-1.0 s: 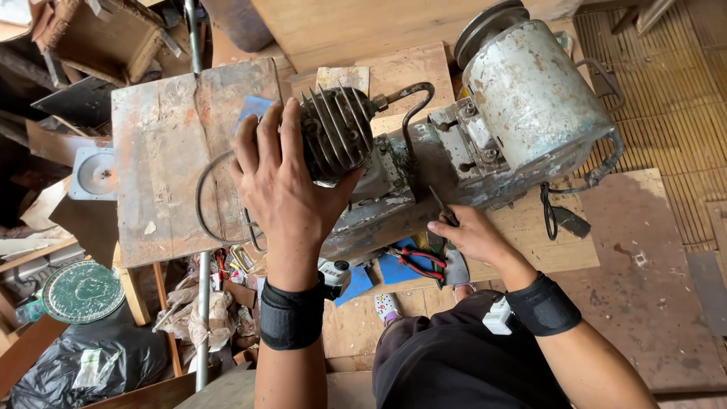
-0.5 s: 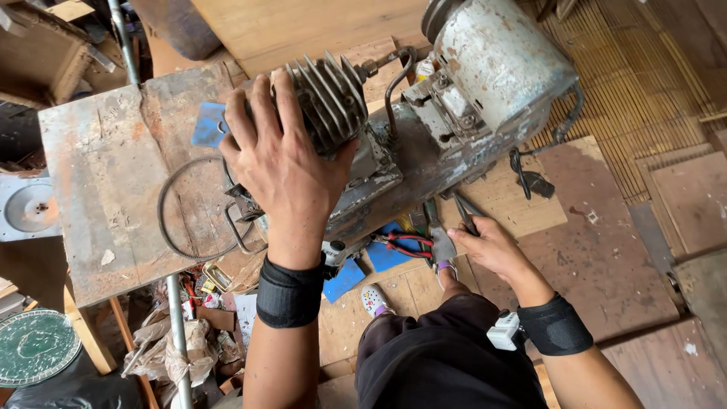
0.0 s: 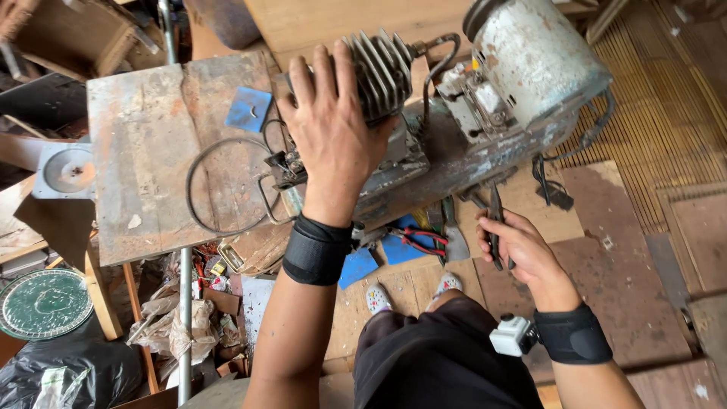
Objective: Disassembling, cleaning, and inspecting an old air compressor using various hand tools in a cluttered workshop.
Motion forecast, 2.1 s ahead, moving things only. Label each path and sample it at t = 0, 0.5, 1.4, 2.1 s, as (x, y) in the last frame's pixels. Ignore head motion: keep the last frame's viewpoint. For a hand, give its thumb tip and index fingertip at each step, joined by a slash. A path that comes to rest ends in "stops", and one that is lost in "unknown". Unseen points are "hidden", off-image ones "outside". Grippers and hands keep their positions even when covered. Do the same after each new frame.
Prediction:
dark long-nose pliers: (496, 222) (511, 201) (479, 170) (472, 110)
left hand: (388, 124)/(331, 41) (390, 115)/(337, 35) (396, 112)/(353, 39) (412, 131)/(356, 60)
right hand: (484, 221)/(480, 222) (501, 206)/(484, 197) (478, 182)/(462, 176) (475, 135)/(458, 123)

